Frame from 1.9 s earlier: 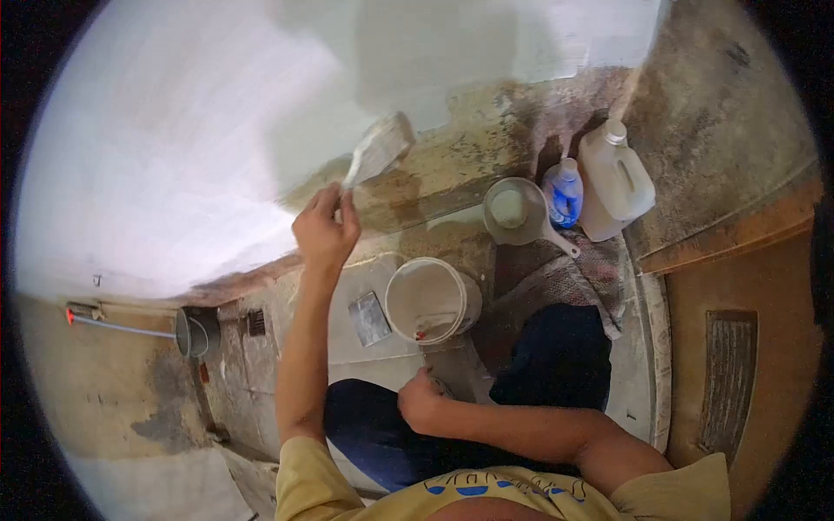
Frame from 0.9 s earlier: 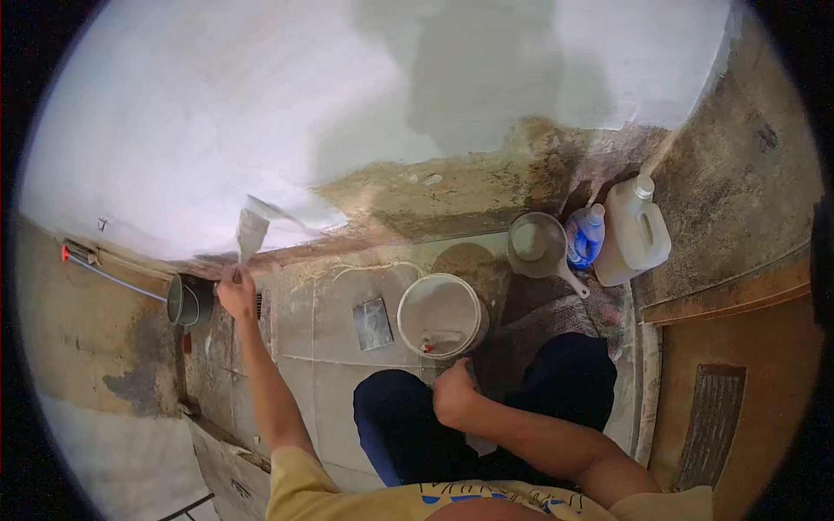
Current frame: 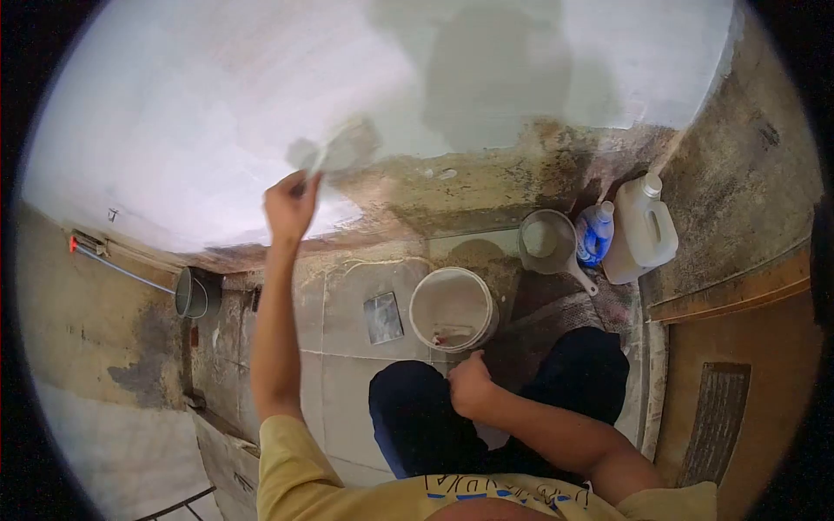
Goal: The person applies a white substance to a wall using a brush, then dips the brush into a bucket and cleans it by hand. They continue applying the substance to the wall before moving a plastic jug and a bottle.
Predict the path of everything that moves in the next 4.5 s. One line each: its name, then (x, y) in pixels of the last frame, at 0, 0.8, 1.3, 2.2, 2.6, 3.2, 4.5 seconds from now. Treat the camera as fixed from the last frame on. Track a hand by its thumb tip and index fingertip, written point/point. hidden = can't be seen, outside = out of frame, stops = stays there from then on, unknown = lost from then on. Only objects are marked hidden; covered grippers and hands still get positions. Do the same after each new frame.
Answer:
wide white paintbrush: (339, 148) (487, 125) (244, 196) (474, 143) (465, 170) (563, 257) (437, 291)
left hand: (316, 171)/(308, 173) (451, 140)/(438, 131) (231, 215)/(224, 217) (444, 164)/(436, 168) (439, 195)/(435, 217) (536, 276)/(532, 277) (408, 305)/(407, 303)
right hand: (462, 393)/(466, 386) (453, 392)/(455, 389) (463, 386)/(464, 386) (448, 401)/(453, 399) (437, 408)/(441, 404) (436, 404)/(435, 400) (562, 318)/(556, 308)

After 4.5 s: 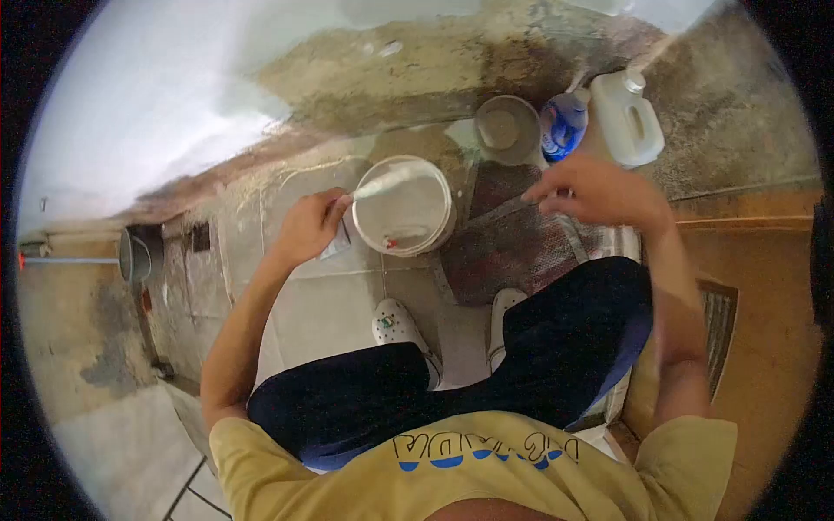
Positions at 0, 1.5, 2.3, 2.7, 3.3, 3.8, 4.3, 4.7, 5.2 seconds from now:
wide white paintbrush: (383, 181) (369, 226) (352, 241) (350, 242) (349, 246) (350, 245) (350, 244) (351, 243) (351, 226)
small paint-covered tool with red handle: (403, 237) (403, 237) (403, 237) (403, 237) (393, 244) (408, 226) (422, 230) stops
left hand: (349, 201)/(347, 199) (347, 247)/(337, 244) (328, 260)/(319, 259) (329, 263)/(319, 261) (326, 265)/(318, 264) (328, 266)/(318, 264) (328, 265)/(318, 264) (328, 264)/(318, 264) (335, 251)/(324, 259)
right hand: (547, 203)/(537, 192) (440, 183)/(440, 181) (437, 186)/(438, 183) (432, 184)/(432, 166) (400, 250)/(391, 236) (414, 227)/(408, 221) (417, 207)/(417, 204) (455, 53)/(405, 83) (443, 41)/(392, 77)

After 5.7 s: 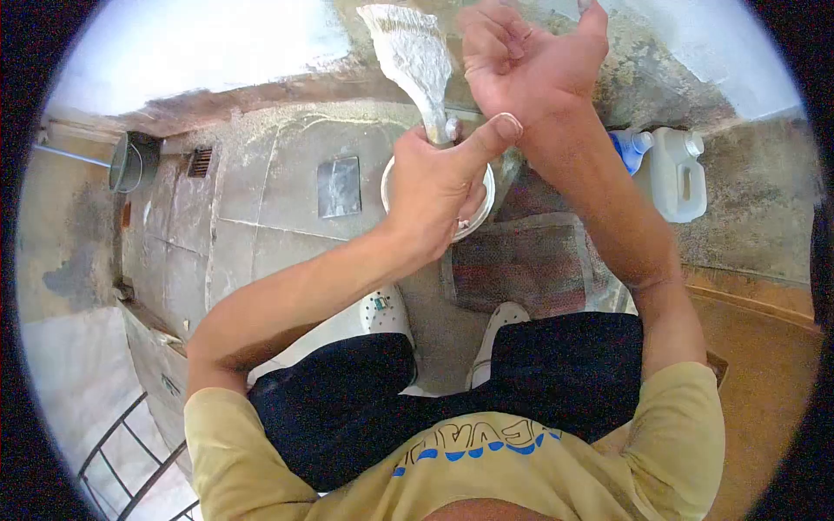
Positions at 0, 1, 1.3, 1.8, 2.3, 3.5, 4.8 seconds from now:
wide white paintbrush: (413, 61) (371, 151) (391, 189) (393, 197) (374, 211) (371, 215) (377, 210)
left hand: (501, 113)/(475, 146) (348, 179)/(341, 201) (361, 213)/(344, 217) (362, 209)/(350, 209) (341, 228)/(334, 221) (335, 229)/(320, 228) (342, 233)/(345, 212)
right hand: (587, 4)/(515, 10) (500, 133)/(501, 138) (488, 161)/(485, 159) (480, 173)/(484, 175) stops

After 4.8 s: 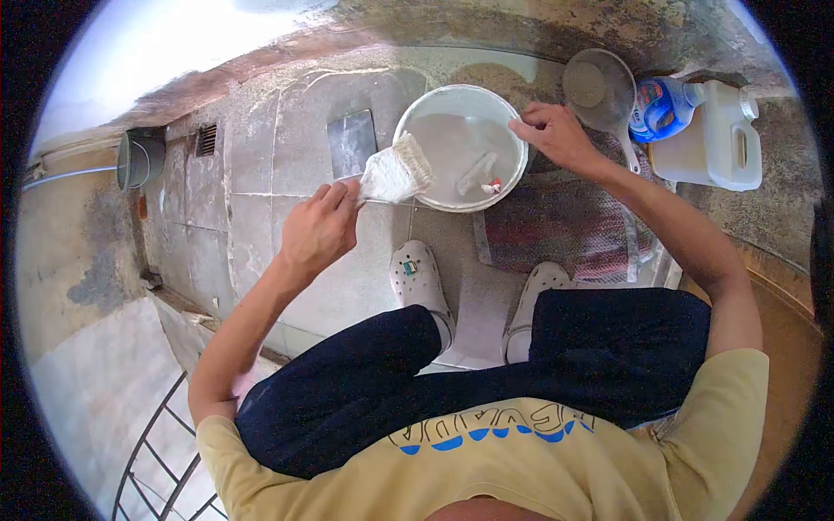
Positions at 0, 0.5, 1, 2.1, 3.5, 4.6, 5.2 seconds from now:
wide white paintbrush: (392, 173) (385, 186) (386, 189) (380, 112) (455, 174) (420, 124) outside
left hand: (353, 204)/(354, 180) (344, 218)/(347, 192) (342, 222)/(345, 196) (305, 111)/(324, 91) (454, 148)/(457, 146) (371, 142)/(364, 120) outside
right hand: (512, 122)/(523, 124) (508, 124)/(518, 125) (507, 128)/(519, 128) (512, 128)/(519, 129) (514, 129)/(529, 137) (592, 87)/(590, 95) (628, 384)/(670, 329)

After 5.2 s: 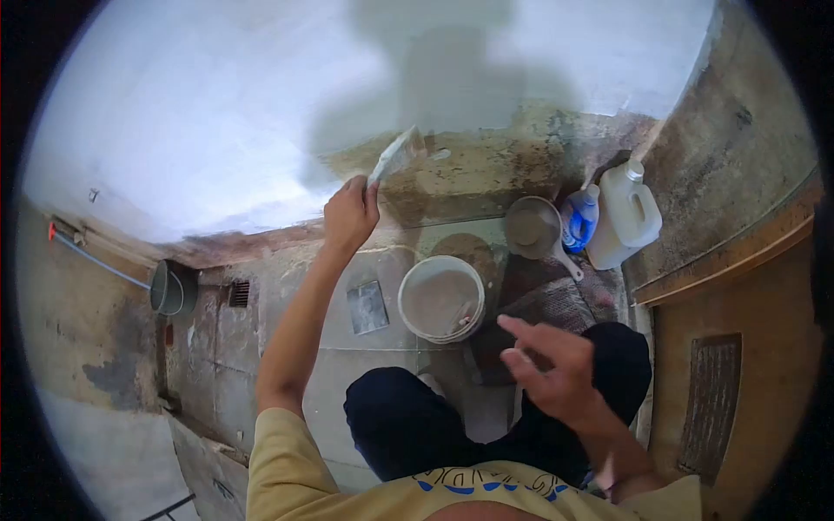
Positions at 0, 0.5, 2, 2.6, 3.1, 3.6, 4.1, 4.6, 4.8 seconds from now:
wide white paintbrush: (395, 155) (388, 151) (392, 139) (343, 171) (281, 193) (378, 140) (351, 179) (453, 131) (350, 147)
left hand: (376, 180)/(368, 186) (370, 173)/(359, 183) (368, 162)/(356, 174) (323, 195)/(314, 204) (271, 214)/(265, 224) (354, 160)/(342, 170) (333, 203)/(324, 212) (435, 148)/(419, 155) (332, 164)/(319, 178)
right hand: (510, 350)/(509, 316) (511, 384)/(512, 345) (508, 379)/(508, 340) (509, 375)/(510, 335) (524, 373)/(526, 334) (521, 373)/(525, 333) (521, 368)/(525, 330) (515, 394)/(519, 351) (514, 383)/(516, 343)

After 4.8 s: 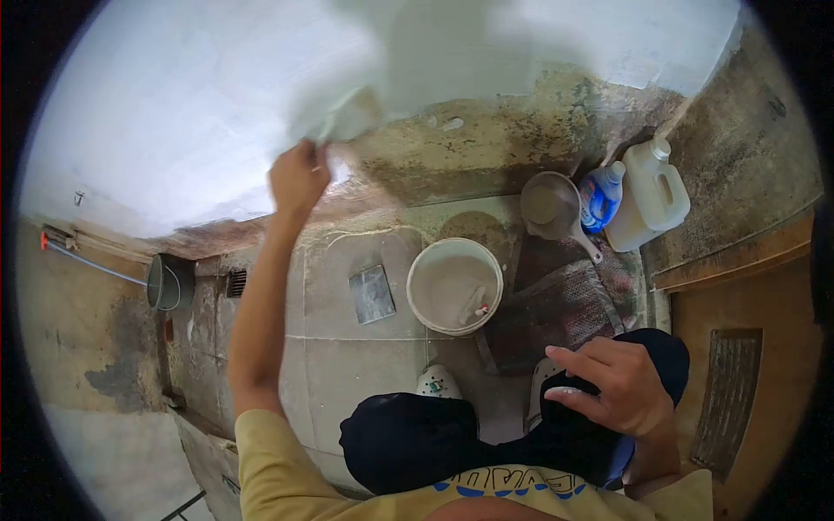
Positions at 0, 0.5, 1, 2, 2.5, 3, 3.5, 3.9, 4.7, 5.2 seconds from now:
wide white paintbrush: (347, 117) (355, 134) (301, 141) (340, 98) (317, 149) (491, 62) (225, 173) (463, 86) (219, 155) (490, 59)
left hand: (326, 139)/(312, 155) (331, 159)/(319, 174) (283, 160)/(275, 176) (315, 120)/(300, 138) (299, 168)/(291, 180) (459, 78)/(437, 88) (214, 195)/(210, 204) (417, 106)/(402, 112) (209, 176)/(204, 187) (447, 75)/(424, 86)
right hand: (552, 397)/(555, 350) (551, 387)/(555, 342) (562, 394)/(568, 348) (565, 389)/(569, 345) (567, 388)/(573, 344) (557, 424)/(560, 377) (574, 390)/(576, 347) (548, 400)/(549, 356) (560, 367)/(566, 327) (535, 387)/(533, 345)

